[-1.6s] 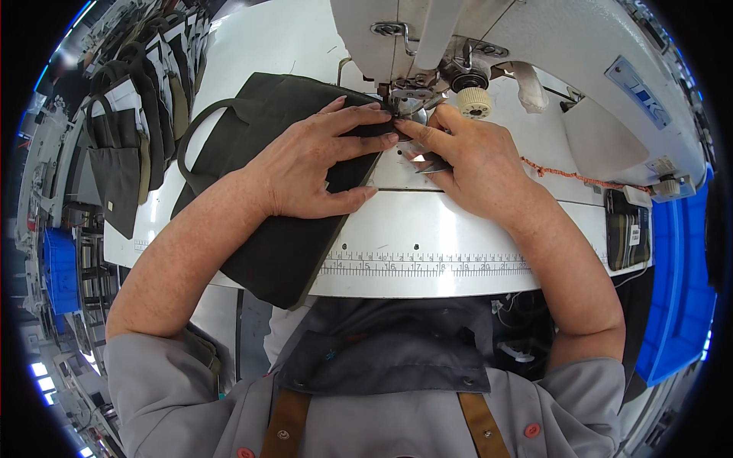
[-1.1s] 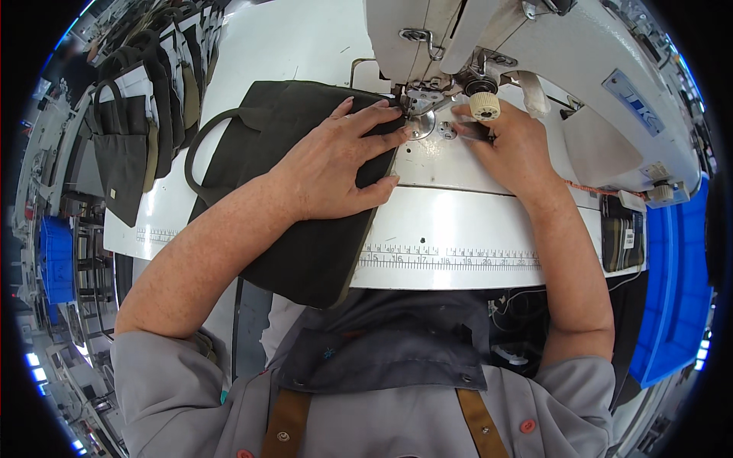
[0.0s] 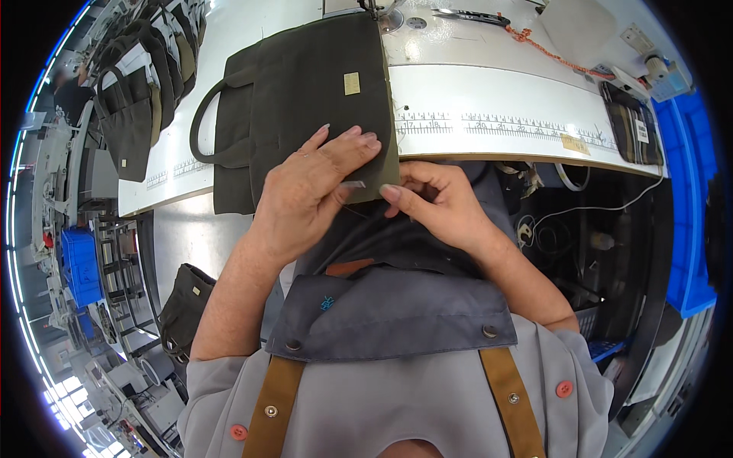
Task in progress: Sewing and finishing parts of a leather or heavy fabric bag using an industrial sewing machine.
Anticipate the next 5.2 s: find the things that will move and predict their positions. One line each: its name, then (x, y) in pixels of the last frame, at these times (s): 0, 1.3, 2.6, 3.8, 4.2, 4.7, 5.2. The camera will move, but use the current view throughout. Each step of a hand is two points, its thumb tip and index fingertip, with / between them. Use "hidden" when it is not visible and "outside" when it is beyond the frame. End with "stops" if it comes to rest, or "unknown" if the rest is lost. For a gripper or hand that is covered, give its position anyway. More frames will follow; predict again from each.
dark olive tote bag: (304, 120) (308, 122) (296, 100) (306, 51) (298, 27) (299, 19) (297, 12)
left hand: (360, 183)/(367, 145) (378, 189)/(393, 150) (287, 172)/(307, 130) (306, 113)/(335, 77) (302, 70)/(332, 40) (340, 69)/(374, 51) (334, 46)/(370, 32)
right hand: (382, 193)/(375, 182) (387, 199)/(391, 222) (399, 188)/(400, 176) (410, 108)/(417, 98) (398, 65)/(397, 58) (398, 55)/(398, 48) (395, 50)/(392, 35)

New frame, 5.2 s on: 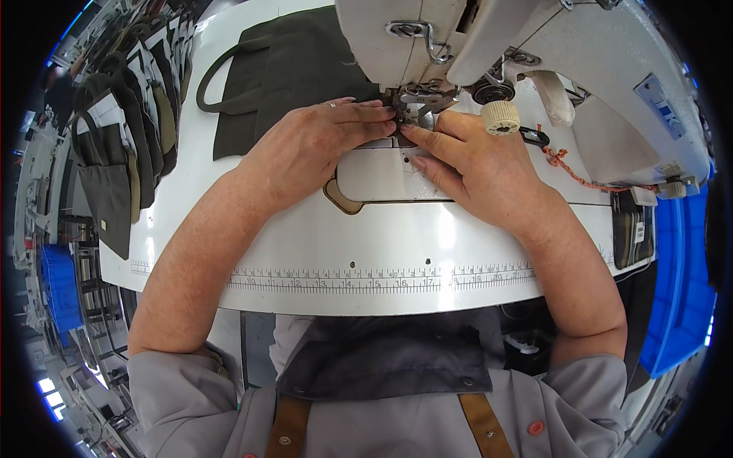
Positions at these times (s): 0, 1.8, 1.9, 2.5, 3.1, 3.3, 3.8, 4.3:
dark olive tote bag: (304, 86) (296, 214) (296, 215) (305, 207) (306, 208) (303, 202) stops
left hand: (345, 138)/(390, 125) (405, 198)/(393, 138) (397, 197)/(392, 139) (385, 184)/(405, 130) (401, 233)/(386, 191) (389, 223)/(378, 192) (381, 182)/(371, 170) (373, 203)/(402, 171)
right hand: (418, 160)/(416, 134) (422, 147)/(415, 127) (422, 148)/(413, 128) (429, 144)/(420, 127) (434, 205)/(416, 189) (426, 214)/(411, 196) (422, 220)/(422, 201) (419, 232)/(417, 200)

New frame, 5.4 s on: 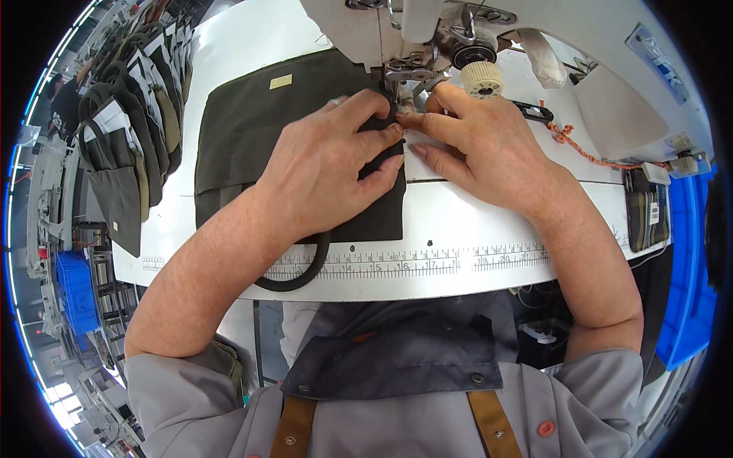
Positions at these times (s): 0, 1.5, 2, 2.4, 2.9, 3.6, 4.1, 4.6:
dark olive tote bag: (300, 151) (296, 92) (288, 202) (280, 225) (162, 341) (176, 349) (151, 383) (198, 365)
left hand: (385, 158)/(394, 134) (375, 148)/(366, 84) (356, 339)/(364, 247) (270, 348)/(237, 347) (105, 395)/(130, 400) (123, 387)/(143, 392) (121, 397)/(135, 395) (133, 361)/(154, 375)
right hand: (424, 151)/(418, 130) (430, 143)/(417, 123) (433, 128)/(422, 115) (430, 115)/(421, 104) (454, 104)/(447, 96) (466, 83)/(457, 76) (478, 67)/(467, 59) (489, 66)/(476, 57)

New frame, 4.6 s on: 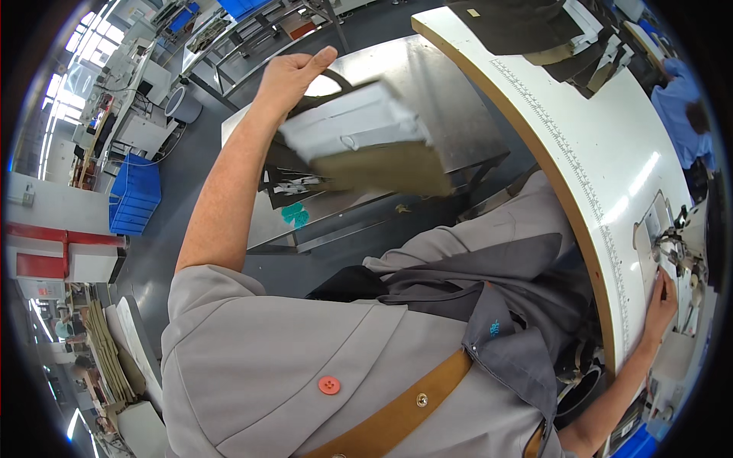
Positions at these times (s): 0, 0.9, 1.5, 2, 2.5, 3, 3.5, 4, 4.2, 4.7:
dark olive tote bag: (361, 140) (390, 181) stops
dark olive tote bag: (513, 25) (513, 25) (511, 28) (536, 21) (596, 207) (595, 213) stops
black thread snips: (664, 317) (664, 317) (664, 317) (664, 317) (664, 317) (664, 312) (664, 307) (653, 284) (655, 274) (647, 273)
left hand: (329, 49)/(306, 84) (393, 22)/(380, 3) (553, 37)/outside outside (655, 186)/(647, 167) (622, 259)/(638, 239) (623, 255)/(628, 244) (625, 252)/(627, 245) (626, 253)/(628, 245) (632, 249)/(632, 241)
right hand: (661, 279)/(661, 269) (655, 280)/(656, 272) (652, 287)/(653, 280) (651, 281)/(652, 274) (651, 275)/(652, 272) (650, 292)/(657, 287) (656, 308)/(662, 301) (649, 288)/(653, 280) (642, 278)/(648, 267) (637, 276)/(638, 278)

